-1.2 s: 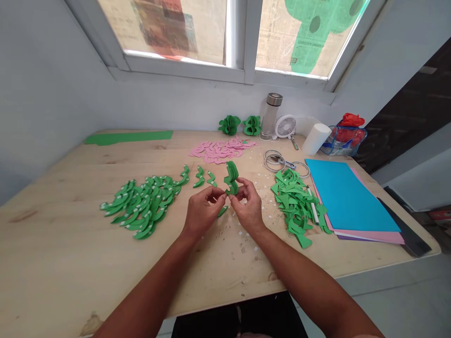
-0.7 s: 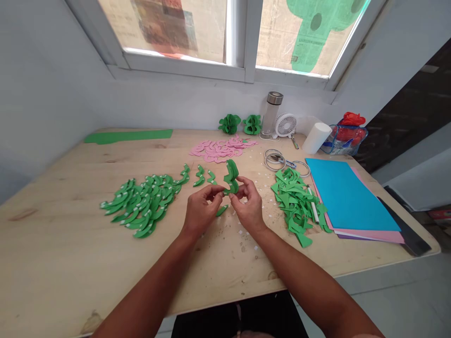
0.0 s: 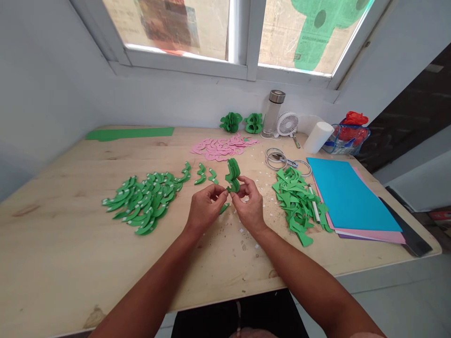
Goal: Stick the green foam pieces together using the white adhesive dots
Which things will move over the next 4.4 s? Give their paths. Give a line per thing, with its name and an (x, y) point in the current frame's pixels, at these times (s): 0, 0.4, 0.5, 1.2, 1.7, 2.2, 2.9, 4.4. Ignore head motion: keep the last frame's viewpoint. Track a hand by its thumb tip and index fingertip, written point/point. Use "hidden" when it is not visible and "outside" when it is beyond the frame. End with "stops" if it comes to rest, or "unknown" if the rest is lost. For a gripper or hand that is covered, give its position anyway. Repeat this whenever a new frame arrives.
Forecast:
left hand: (228, 194)/(227, 197) (227, 193)/(228, 196) (228, 194)/(228, 196) (227, 195)/(227, 198) (227, 196)/(226, 199) (234, 207)/(235, 213) (232, 199)/(230, 203) (227, 196)/(225, 188)

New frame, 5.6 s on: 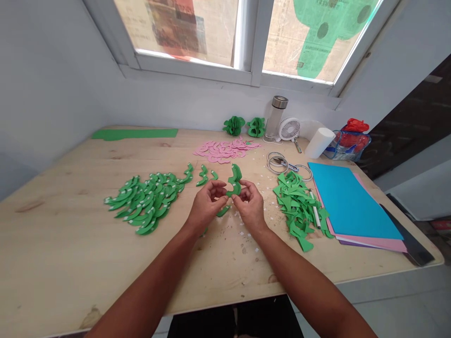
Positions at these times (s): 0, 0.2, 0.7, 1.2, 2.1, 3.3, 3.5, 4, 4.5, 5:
stack of wavy green foam pieces: (235, 180) (235, 180) (236, 180) (235, 181) (234, 181) (221, 187) (224, 187) (227, 187) stops
left hand: (230, 198)/(226, 188) (230, 198)/(226, 188) (230, 198)/(227, 187) (228, 198)/(227, 188) (224, 192)/(221, 183) (224, 189)/(221, 191) (227, 191)/(224, 193) (230, 193)/(227, 194) stops
right hand: (234, 197)/(238, 183) (233, 198)/(237, 183) (234, 197)/(238, 183) (233, 197)/(238, 183) (232, 197)/(237, 184) (234, 197)/(235, 190) (233, 199)/(230, 200) stops

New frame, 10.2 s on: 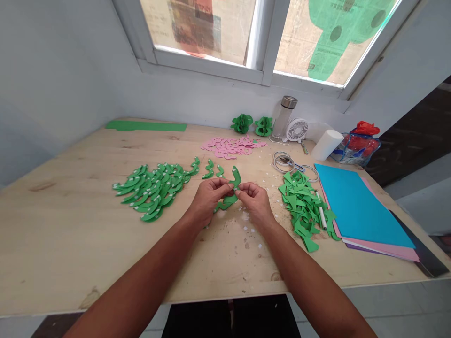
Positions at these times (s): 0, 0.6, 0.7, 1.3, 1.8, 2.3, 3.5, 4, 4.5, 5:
stack of wavy green foam pieces: (235, 184) (235, 184) (235, 184) (237, 183) (241, 180) (240, 181) (243, 182) (243, 182) (241, 182) (246, 177)
left hand: (237, 186)/(232, 190) (236, 186)/(232, 190) (237, 186)/(232, 190) (234, 182)/(231, 180) (239, 189)/(241, 190) (238, 189)/(240, 192) (239, 190)/(241, 193) (238, 189)/(240, 193) (234, 188)/(237, 191) (239, 195)/(240, 201)
right hand: (235, 191)/(237, 191) (237, 191)/(238, 191) (236, 191)/(238, 192) (237, 190)/(239, 192) (240, 190)/(241, 190) (241, 193)/(239, 193) (243, 193)/(241, 193) (242, 193)/(241, 193) (241, 192)/(240, 193) (245, 185)/(246, 187)

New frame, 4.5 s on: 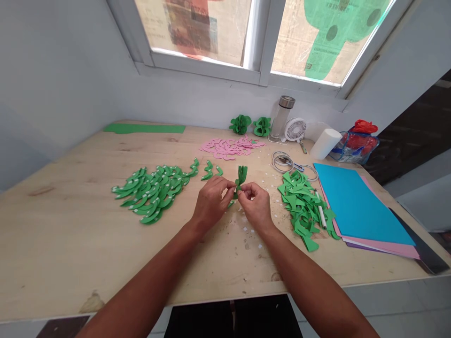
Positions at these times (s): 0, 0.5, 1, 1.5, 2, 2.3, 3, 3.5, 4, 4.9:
stack of wavy green foam pieces: (240, 182) (245, 177) (244, 177) (231, 188) (235, 193) (238, 196) (233, 200) (233, 201) (233, 203) (237, 201)
left hand: (233, 189)/(235, 192) (238, 195)/(239, 201) (235, 188)/(232, 195) (233, 184)/(232, 176) (239, 190)/(236, 183) (242, 193)/(239, 188) (237, 186)/(234, 184) (237, 187)/(233, 185) (236, 185)/(233, 186) (234, 188)/(235, 189)

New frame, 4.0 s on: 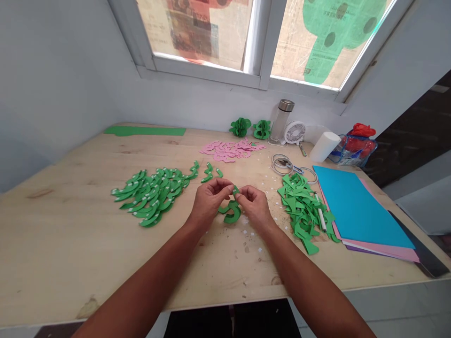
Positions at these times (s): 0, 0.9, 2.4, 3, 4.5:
stack of wavy green foam pieces: (233, 206) (237, 204) (236, 206) (236, 206) (242, 198)
left hand: (236, 188)/(233, 188) (234, 191)/(235, 192) (236, 192)/(235, 195) (234, 192)/(235, 197) (242, 200)/(242, 199)
right hand: (235, 195)/(237, 200) (237, 191)/(239, 195) (239, 195)/(238, 197) (238, 196)/(237, 197) (247, 186)/(249, 187)

